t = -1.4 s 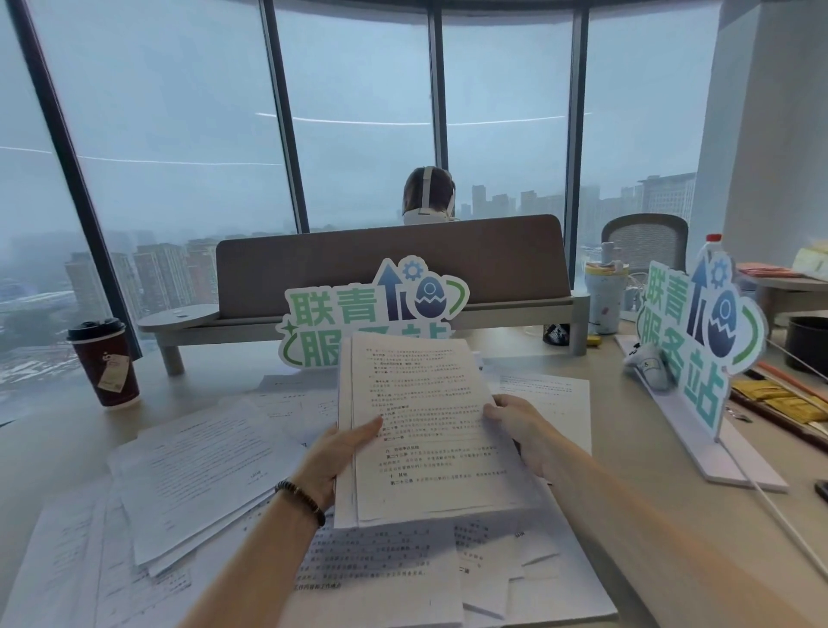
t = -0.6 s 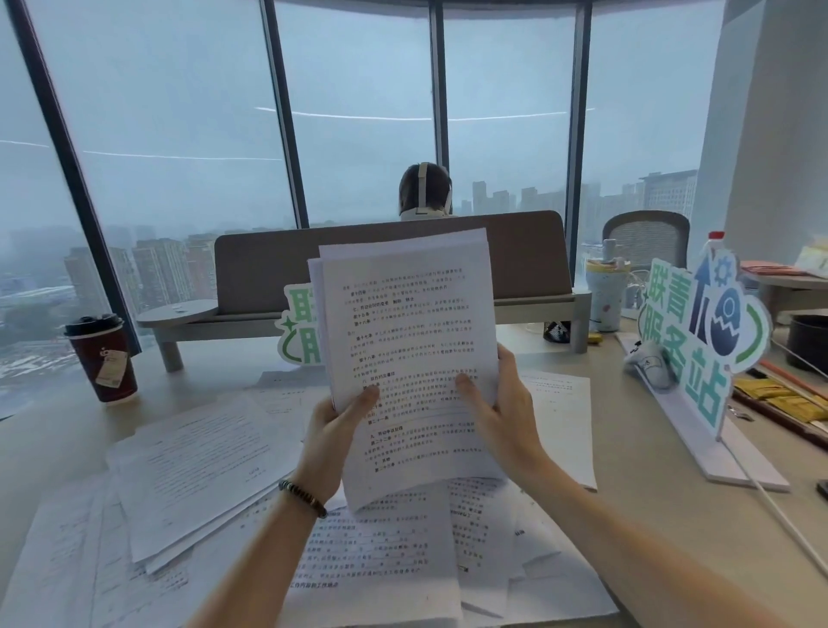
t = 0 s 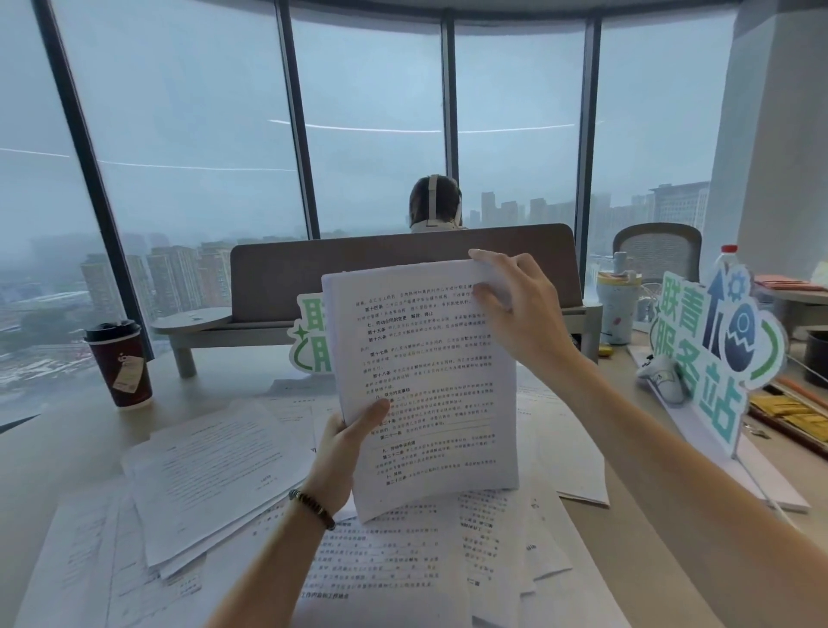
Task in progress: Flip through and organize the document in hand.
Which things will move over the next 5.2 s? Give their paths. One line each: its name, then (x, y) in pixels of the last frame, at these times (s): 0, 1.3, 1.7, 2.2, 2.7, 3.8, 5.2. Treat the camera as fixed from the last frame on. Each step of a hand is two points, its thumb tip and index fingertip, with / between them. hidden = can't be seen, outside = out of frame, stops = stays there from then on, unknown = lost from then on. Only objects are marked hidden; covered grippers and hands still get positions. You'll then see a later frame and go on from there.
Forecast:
stack of printed pages: (424, 386) (421, 459) (421, 458) (421, 459) (416, 448) (419, 454) (362, 465)
bunch of loose printed sheets: (563, 440) (522, 418) (515, 419) (526, 461) (531, 469) (540, 461) (473, 383)
left hand: (387, 407)/(395, 393) (381, 449)/(382, 465) (381, 448)/(384, 462) (381, 448)/(385, 460) (373, 440)/(384, 448) (379, 442)/(386, 450) (379, 422)/(392, 435)
right hand: (482, 281)/(474, 247) (502, 440)/(514, 419) (514, 441)/(532, 403) (499, 446)/(527, 420) (543, 416)/(548, 421) (553, 411)/(567, 412) (511, 330)/(511, 333)

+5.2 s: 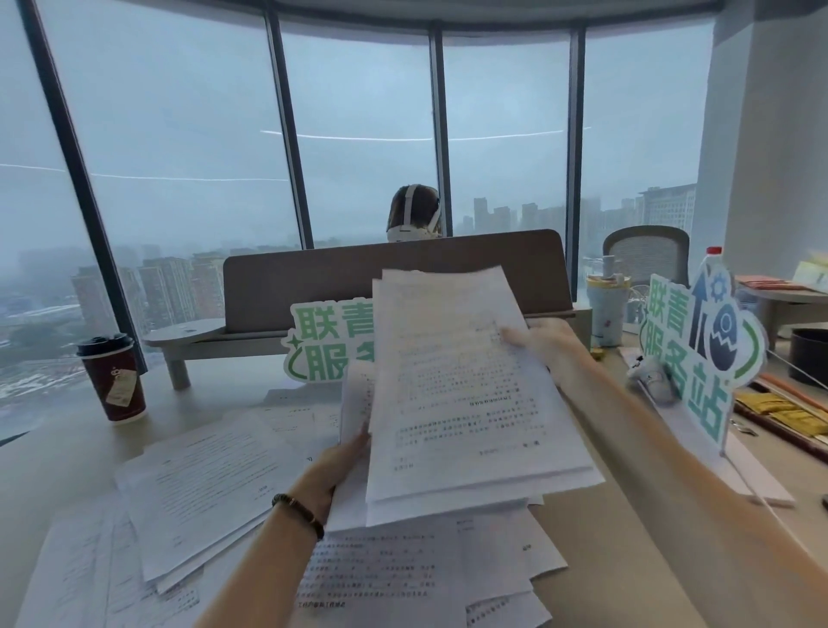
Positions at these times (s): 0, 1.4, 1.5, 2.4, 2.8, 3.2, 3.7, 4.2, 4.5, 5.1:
stack of printed pages: (357, 473) (377, 471) (383, 480) (386, 496) (364, 449) (434, 450) (420, 365) (420, 380) (421, 388) (418, 388)
bunch of loose printed sheets: (463, 388) (473, 425) (473, 422) (467, 428) (459, 445) (441, 450) hidden hidden hidden hidden
left hand: (373, 429)/(387, 442) (378, 443)/(382, 441) (382, 445)/(387, 444) (372, 424)/(394, 440) (387, 428)/(400, 433) (396, 440)/(404, 438) (379, 394)/(388, 387) (384, 415)/(390, 403) (386, 412)/(389, 399) (387, 417)/(394, 408)
right hand: (501, 335)/(501, 338) (531, 409)/(533, 406) (534, 410)/(536, 405) (521, 414)/(524, 408) (503, 417)/(504, 417) (482, 423)/(475, 412) (476, 351)/(491, 339) (459, 294)/(499, 221) (468, 290)/(472, 262) (469, 379)/(477, 372)

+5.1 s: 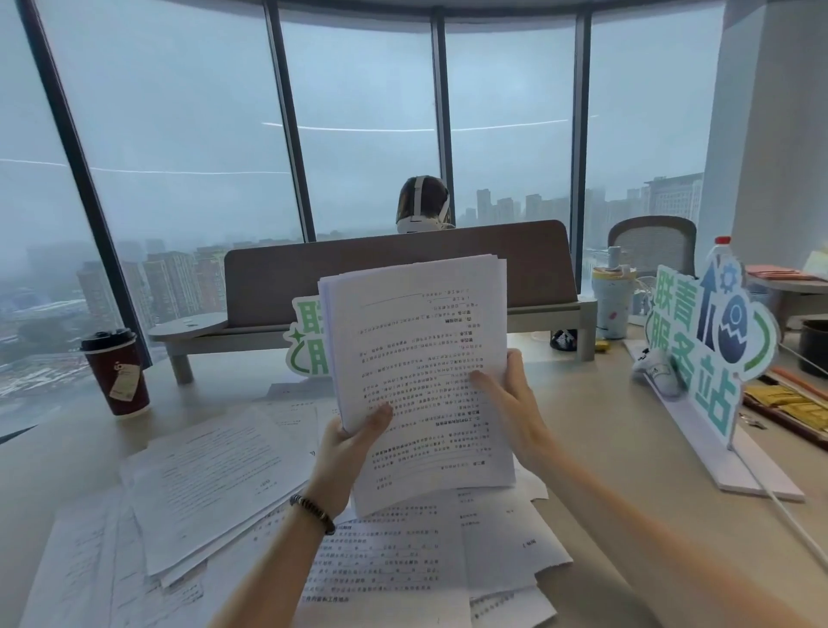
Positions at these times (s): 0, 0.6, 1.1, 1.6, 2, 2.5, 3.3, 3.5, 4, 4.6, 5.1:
stack of printed pages: (420, 382) (395, 448) (417, 459) (417, 453) (403, 446) (397, 447) (404, 451) stops
bunch of sheets with title page: (505, 524) (492, 441) (498, 428) (505, 424) (494, 426) (508, 446) (525, 463) (526, 464) (528, 456) (529, 446) (519, 415)
left hand: (389, 412)/(396, 403) (361, 438)/(362, 452) (379, 450)/(374, 466) (383, 447)/(383, 460) (365, 443)/(368, 451) (365, 446)/(366, 455) (368, 445)/(371, 455) (368, 445)/(372, 454) stops
right hand: (472, 373)/(480, 366) (488, 408)/(504, 406) (499, 437)/(526, 404) (504, 432)/(514, 431) (482, 465)/(489, 435) (503, 441)/(498, 428) (526, 437)/(532, 430) (526, 443)/(534, 424) (536, 449)/(540, 436) (519, 406)/(530, 405) (488, 346)/(502, 345)

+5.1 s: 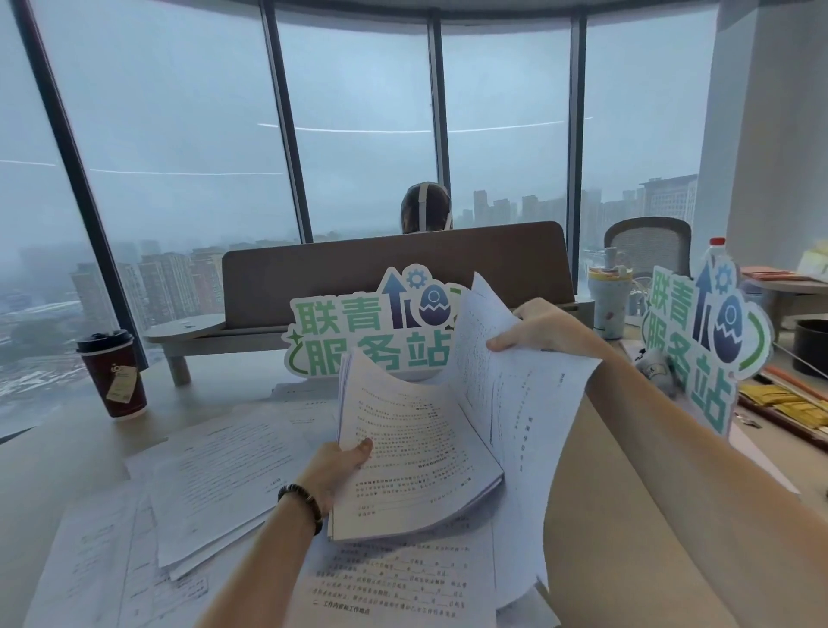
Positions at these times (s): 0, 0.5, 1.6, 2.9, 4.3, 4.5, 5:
stack of printed pages: (408, 451) (389, 444) (352, 433) (325, 414) (349, 415) (352, 415) (365, 421)
bunch of sheets with title page: (517, 414) (505, 363) (460, 445) (442, 419) (449, 417) (452, 413) (471, 406)
left hand: (373, 443)/(377, 454) (371, 441)/(374, 450) (377, 442)/(376, 441) (358, 429)/(358, 425) (386, 439)/(386, 433) (380, 431)/(380, 433) (373, 430)/(375, 434)
right hand: (487, 347)/(500, 345) (465, 258)/(478, 262) (506, 441)/(512, 423) (519, 432)/(516, 419) (493, 426)/(495, 416) (496, 422)/(498, 412) (509, 416)/(518, 407)

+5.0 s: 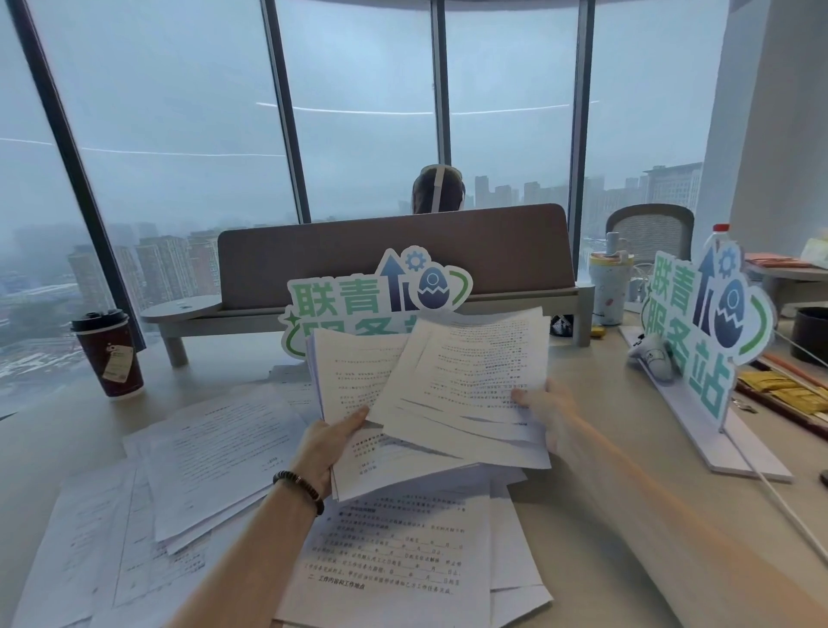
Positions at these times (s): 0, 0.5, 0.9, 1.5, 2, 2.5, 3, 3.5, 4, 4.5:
stack of printed pages: (362, 401) (352, 393) (425, 413) (422, 370) (420, 330) (418, 361) (416, 364) (416, 362) (418, 366) (414, 385)
bunch of sheets with title page: (468, 388) (456, 406) (438, 408) hidden hidden hidden hidden hidden hidden hidden
left hand: (370, 411)/(372, 415) (374, 404)/(377, 408) (382, 409)/(387, 410) (378, 393)/(385, 379) (375, 367)/(383, 349) (380, 382)/(389, 376) (344, 350)/(379, 349) (332, 350)/(385, 340) (380, 377)/(392, 376) (369, 381)/(380, 386)
right hand: (506, 398)/(516, 390) (498, 417)/(497, 407) (478, 390)/(480, 392) (471, 374)/(476, 348) (483, 350)/(489, 324) (471, 344)/(484, 315) (466, 340)/(486, 307) (470, 335)/(501, 291) (476, 324)/(484, 318) (459, 355)/(455, 356)

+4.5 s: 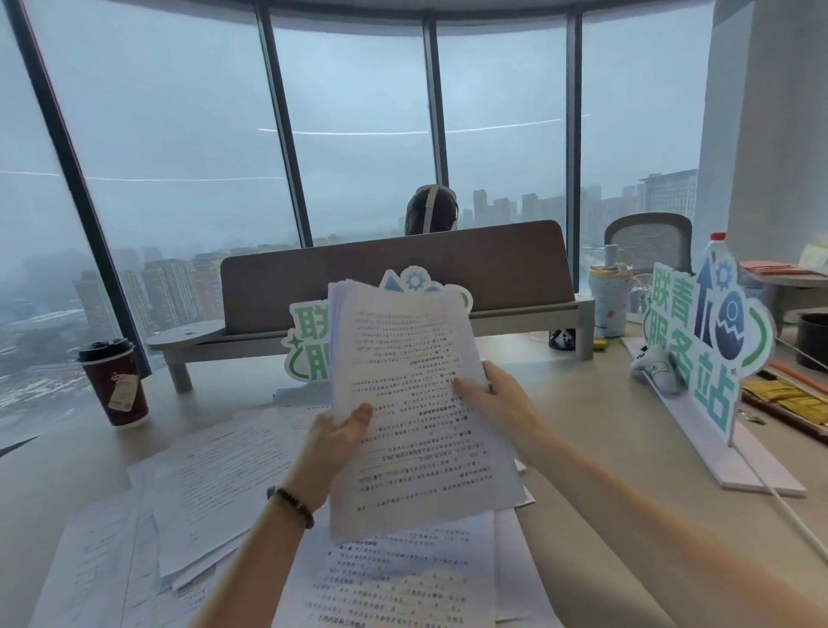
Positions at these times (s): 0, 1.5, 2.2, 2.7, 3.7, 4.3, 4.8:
stack of printed pages: (417, 408) (397, 447) (396, 446) stops
few loose white sheets: (395, 576) (499, 480) (503, 454) (505, 469) (509, 438) (517, 442) (520, 459)
left hand: (371, 405)/(382, 410) (362, 440)/(370, 440) (360, 441)/(365, 444) stops
right hand: (460, 376)/(457, 377) (534, 424)/(551, 421) (526, 418)/(552, 405) (520, 447)/(526, 427) (531, 416)/(549, 415) (528, 423)/(542, 417) (536, 422)/(560, 418)

